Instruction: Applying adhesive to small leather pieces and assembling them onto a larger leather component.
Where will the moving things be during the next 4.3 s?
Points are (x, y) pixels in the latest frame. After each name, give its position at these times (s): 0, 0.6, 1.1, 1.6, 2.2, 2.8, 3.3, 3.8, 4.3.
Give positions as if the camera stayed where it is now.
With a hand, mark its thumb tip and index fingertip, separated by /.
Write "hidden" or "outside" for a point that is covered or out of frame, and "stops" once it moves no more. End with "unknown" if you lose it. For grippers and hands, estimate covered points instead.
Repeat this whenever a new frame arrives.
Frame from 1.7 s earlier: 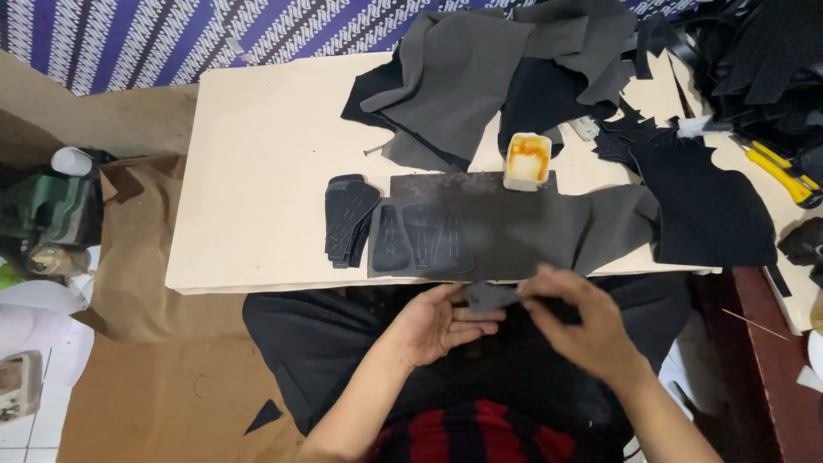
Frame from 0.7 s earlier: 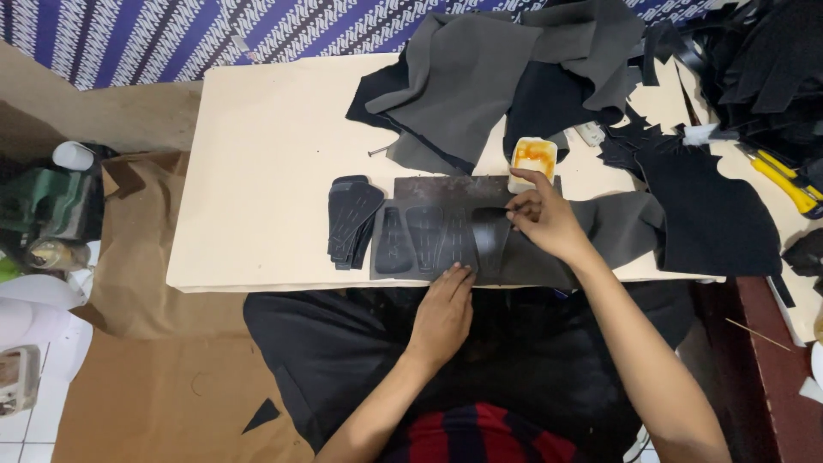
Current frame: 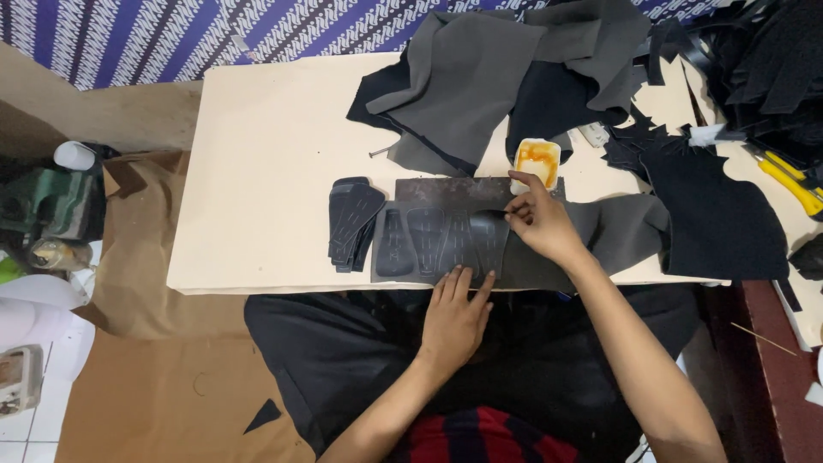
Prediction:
stack of black leather pieces: (354, 223) (354, 223) (354, 223) (354, 223) (354, 223) (354, 223) (359, 213) (335, 204) (369, 218)
left hand: (490, 304)/(492, 274) (484, 306)/(493, 277) (479, 319)/(492, 284) (481, 323)/(494, 279) (429, 315)/(447, 302) (355, 255)/(335, 254) (369, 214)/(340, 226) (340, 198)/(317, 207) (377, 216)/(346, 221)
right hand: (511, 219)/(511, 175) (510, 215)/(508, 178) (454, 276)/(451, 221) (447, 229)/(442, 173) (432, 252)/(437, 194) (525, 245)/(570, 203) (522, 240)/(559, 201) stops

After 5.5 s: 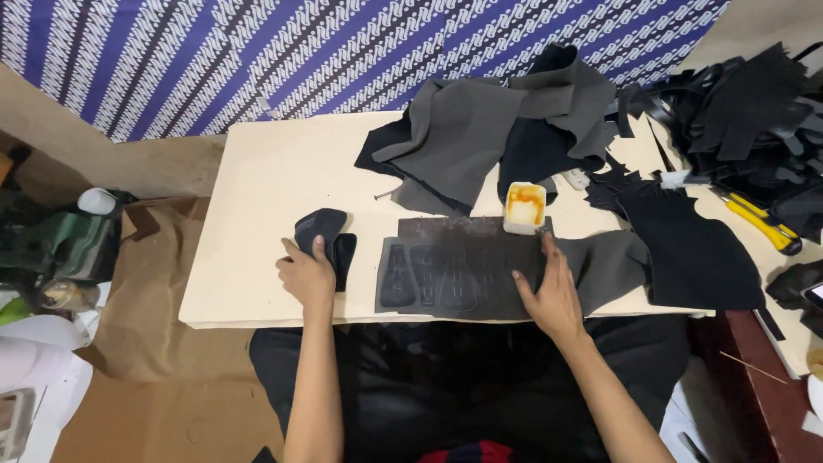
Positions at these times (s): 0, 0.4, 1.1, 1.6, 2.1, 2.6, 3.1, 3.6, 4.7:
small white glue tub: (525, 207) (525, 207) (525, 207) (525, 207) (570, 196) (585, 198) (580, 201) (580, 203) (575, 205)
left hand: (318, 239)/(282, 244) (399, 264)/(367, 257) (409, 271)/(393, 276) (506, 289)/(496, 253) (513, 281)/(505, 248) (521, 285)/(506, 248) (521, 285)/(505, 247) (538, 298)/(513, 255) (310, 217)/(321, 233)
right hand: (516, 275)/(548, 235) (575, 267)/(641, 236) (626, 257)/(668, 219) (518, 267)/(572, 228) (553, 226)/(616, 180) (566, 218)/(624, 176) (553, 214)/(575, 206) (572, 213)/(584, 223) (570, 224)/(590, 217)

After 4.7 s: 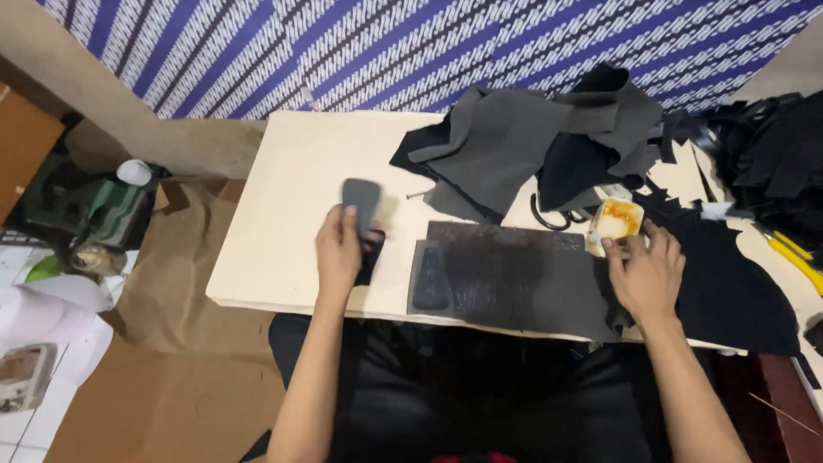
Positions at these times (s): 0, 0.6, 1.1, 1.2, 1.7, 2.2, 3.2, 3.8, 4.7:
small dark leather piece: (361, 208) (482, 353) (498, 393) (502, 406) (497, 399) (491, 397) (509, 336) (512, 373) (509, 345)
left hand: (350, 209)/(358, 225) (489, 321)/(474, 312) (508, 362)/(523, 350) (516, 369)/(530, 358) (524, 362)/(532, 354) (515, 369)/(529, 363) (491, 300)/(482, 302) (511, 347)/(518, 343) (514, 345)/(527, 344)
right hand: (609, 243)/(629, 238) (510, 331)/(560, 267) (565, 369)/(547, 349) (548, 369)/(534, 360) (539, 353)/(519, 338) (554, 360)/(531, 351) (526, 360)/(549, 290) (534, 352)/(523, 316) (535, 368)/(527, 326)

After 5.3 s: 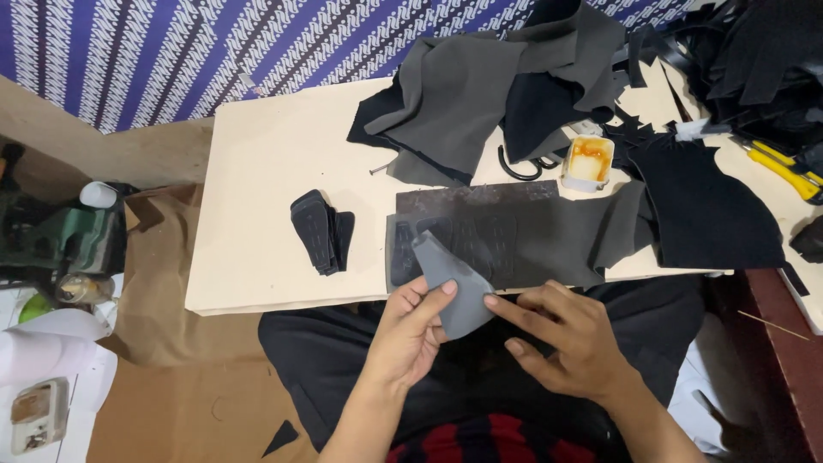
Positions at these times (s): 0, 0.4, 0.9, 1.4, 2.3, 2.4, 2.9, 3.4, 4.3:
small dark leather piece: (454, 286) (446, 277) (455, 291) (437, 267) (457, 322) (454, 308) (457, 299) stops
left hand: (453, 284)/(467, 278) (446, 278)/(455, 264) (454, 289)/(463, 280) (433, 266)/(437, 252) (472, 314)/(477, 293) (465, 305)/(468, 283) (463, 287)/(469, 269) (466, 284)/(474, 271) (455, 277)/(457, 269)
right hand: (509, 336)/(491, 301) (491, 329)/(487, 291) (527, 314)/(512, 283) (504, 343)/(485, 329) (481, 301)/(492, 279) (527, 232)/(561, 179) (564, 161)/(583, 174) (589, 174)/(597, 180) (494, 297)/(473, 284)

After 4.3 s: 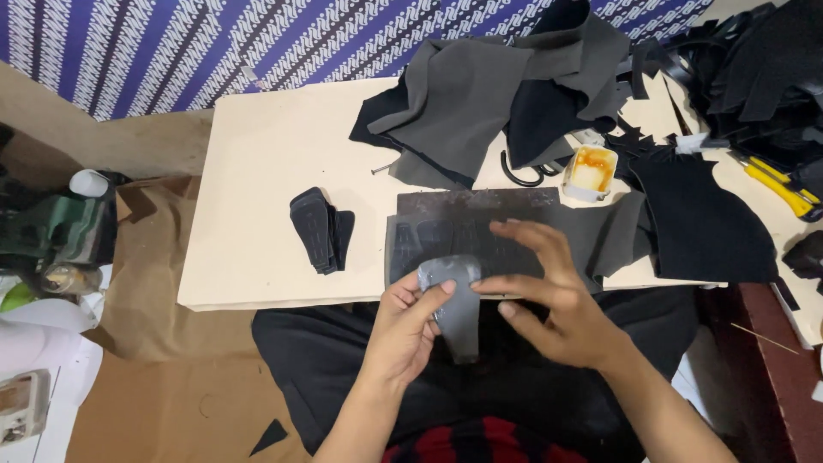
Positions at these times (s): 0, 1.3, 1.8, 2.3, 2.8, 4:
small dark leather piece: (455, 302) (446, 285) (438, 276) (509, 351) (509, 334) (522, 248)
left hand: (458, 280)/(459, 272) (451, 285)/(455, 267) (440, 277)/(443, 263) (506, 352)/(526, 345) (513, 326)/(522, 321) (450, 264)/(461, 247)
right hand: (499, 302)/(477, 288) (499, 322)/(470, 303) (526, 338)/(487, 337) (534, 325)/(528, 245) (535, 338)/(520, 283) (531, 242)/(550, 209)

